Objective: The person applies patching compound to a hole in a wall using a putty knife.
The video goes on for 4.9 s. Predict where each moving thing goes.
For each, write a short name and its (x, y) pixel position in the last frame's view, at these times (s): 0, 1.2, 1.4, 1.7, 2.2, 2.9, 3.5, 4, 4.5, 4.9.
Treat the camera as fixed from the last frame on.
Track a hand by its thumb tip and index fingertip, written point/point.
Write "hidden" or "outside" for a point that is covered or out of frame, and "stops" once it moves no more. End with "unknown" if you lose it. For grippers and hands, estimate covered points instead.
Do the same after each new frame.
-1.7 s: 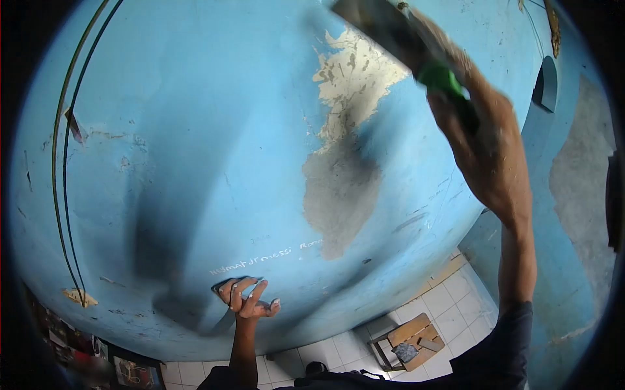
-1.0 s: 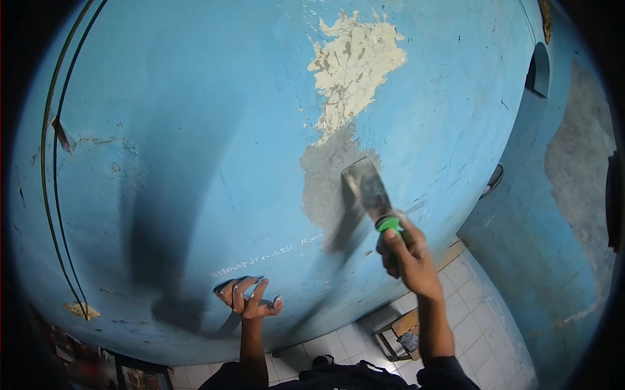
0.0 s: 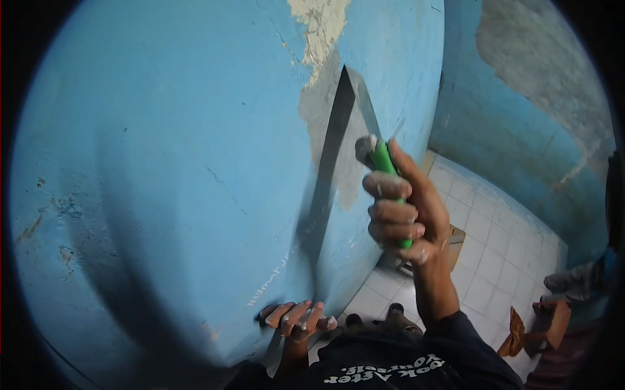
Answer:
green-handled putty knife: (371, 144) (375, 136) (373, 129) (371, 133) (367, 138) (365, 135) (370, 131) (366, 139) (359, 145) (358, 150)
right hand: (392, 152)/(381, 164) (380, 175)/(381, 152) (376, 167)/(380, 146) (376, 159)/(377, 135) (373, 166)/(380, 143) (369, 163)/(377, 141) (371, 164)/(378, 141) (365, 164)/(373, 139) (359, 172)/(366, 147) (354, 179)/(360, 149)

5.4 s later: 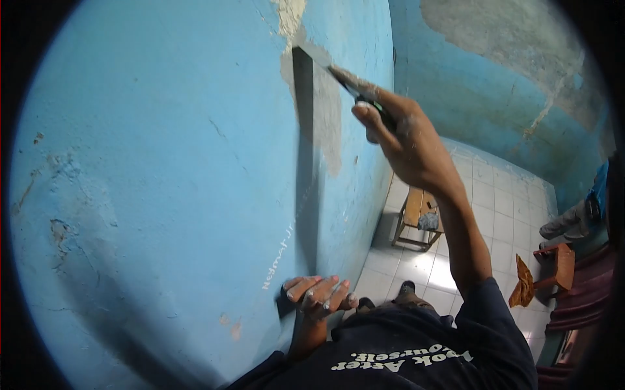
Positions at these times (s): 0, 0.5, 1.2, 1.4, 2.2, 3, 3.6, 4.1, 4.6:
green-handled putty knife: (346, 84) (346, 83) (345, 19) outside outside outside outside outside (390, 17)
left hand: (349, 292)/(342, 287) (353, 299)/(344, 291) (351, 290)/(345, 285) (354, 291)/(346, 285) (356, 288)/(347, 280) (355, 281)/(346, 275) (358, 261)/(350, 260) (359, 254)/(348, 253) (350, 241)/(333, 239)
right hand: (351, 108)/(349, 85) (349, 111)/(344, 87) (354, 46)/(347, 12) (359, 28)/(351, 5) outside outside outside outside (415, 43)/(393, 22)

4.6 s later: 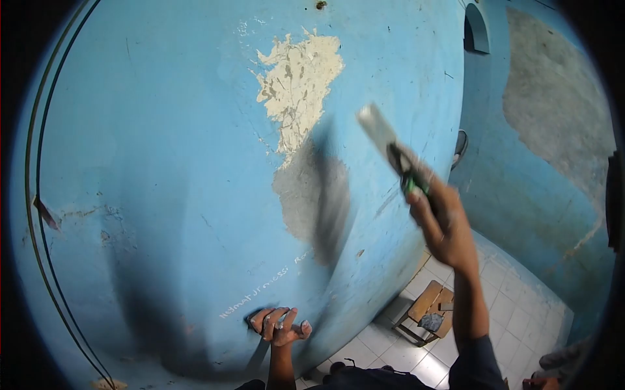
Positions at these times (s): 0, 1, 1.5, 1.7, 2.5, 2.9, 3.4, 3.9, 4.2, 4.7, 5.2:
green-handled putty knife: (396, 158) (317, 206) (316, 212) (318, 207) (324, 165) (317, 205) (318, 201) (321, 201) (350, 192) (343, 214) (341, 218)
left hand: (304, 320)/(294, 312) (306, 320)/(297, 313) (306, 322)/(298, 315) (305, 323)/(296, 314) (304, 323)/(296, 314) (306, 321)/(298, 314) (305, 321)/(299, 314) (305, 322)/(296, 314) (305, 323)/(298, 316) (305, 326)/(298, 320) (302, 338)/(297, 329)
right hand: (407, 195)/(400, 162) (328, 233)/(323, 204) (321, 244)/(318, 203) (326, 239)/(324, 202) (327, 203)/(327, 174) (323, 228)/(324, 198) (322, 230)/(322, 183) (322, 227)/(326, 183) (357, 219)/(349, 189) (351, 229)/(355, 205) (339, 246)/(340, 210)

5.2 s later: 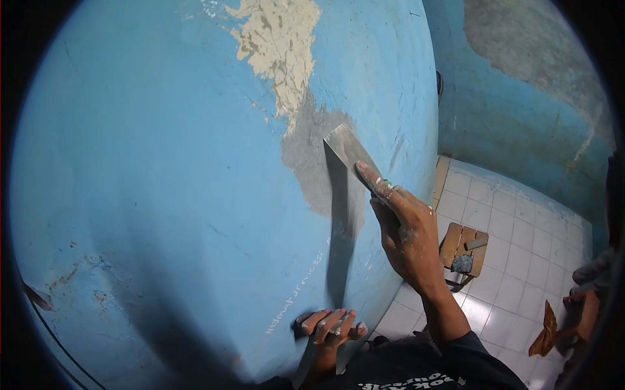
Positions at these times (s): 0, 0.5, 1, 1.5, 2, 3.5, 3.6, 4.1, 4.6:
green-handled putty knife: (367, 175) (360, 153) (352, 157) (344, 172) (349, 164) (367, 47) (366, 38) (359, 24) (356, 25)
left hand: (360, 324)/(351, 318) (351, 344)/(350, 338) (353, 342)/(352, 335) (353, 342)/(352, 336) (325, 374)/(318, 364) (324, 317)/(310, 314) (324, 314)/(309, 311) (325, 306)/(305, 306) (323, 306)/(305, 305)
right hand: (373, 209)/(364, 166) (366, 182)/(370, 161) (360, 188)/(364, 158) (349, 201)/(353, 169) (349, 197)/(349, 173) (396, 81)/(373, 40) (393, 67)/(372, 29) (388, 50)/(367, 26) (380, 51)/(358, 26)

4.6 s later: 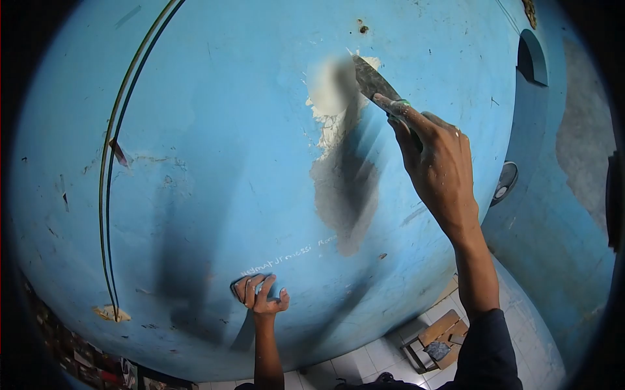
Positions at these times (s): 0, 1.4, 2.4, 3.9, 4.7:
green-handled putty knife: (387, 99) (347, 108) (343, 111) (365, 189) (376, 171)
right hand: (398, 126)/(390, 100) (364, 136)/(342, 98) (364, 145)/(350, 115) (373, 210)/(366, 188) (387, 193)/(378, 167)

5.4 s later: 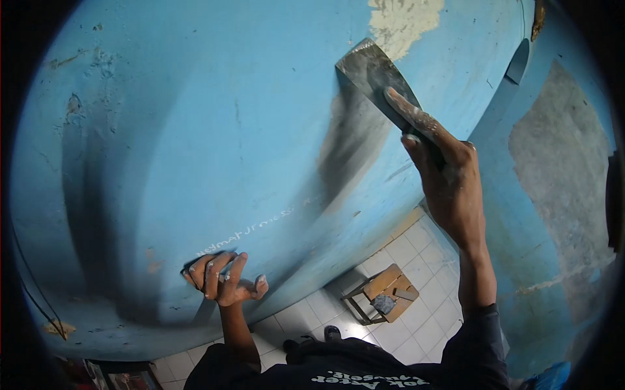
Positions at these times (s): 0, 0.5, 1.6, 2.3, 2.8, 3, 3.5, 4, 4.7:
green-handled putty knife: (397, 105) (387, 176) (395, 162) (443, 62) (449, 76) (461, 39) (477, 62) (364, 281) (367, 306)
left hand: (259, 273)/(241, 254) (255, 274)/(237, 255) (258, 270)/(241, 257) (256, 271)/(240, 258) (255, 270)/(240, 259) (255, 271)/(240, 259) (254, 269)/(239, 258) (261, 259)/(235, 247) (247, 238)/(226, 224)
right hand: (410, 143)/(401, 105) (392, 191)/(394, 157) (405, 159)/(392, 186) (452, 61)/(441, 78) (455, 67)/(441, 92) (472, 33)/(463, 52) (487, 61)/(466, 65) (377, 283)/(358, 274) (378, 306)/(361, 305)

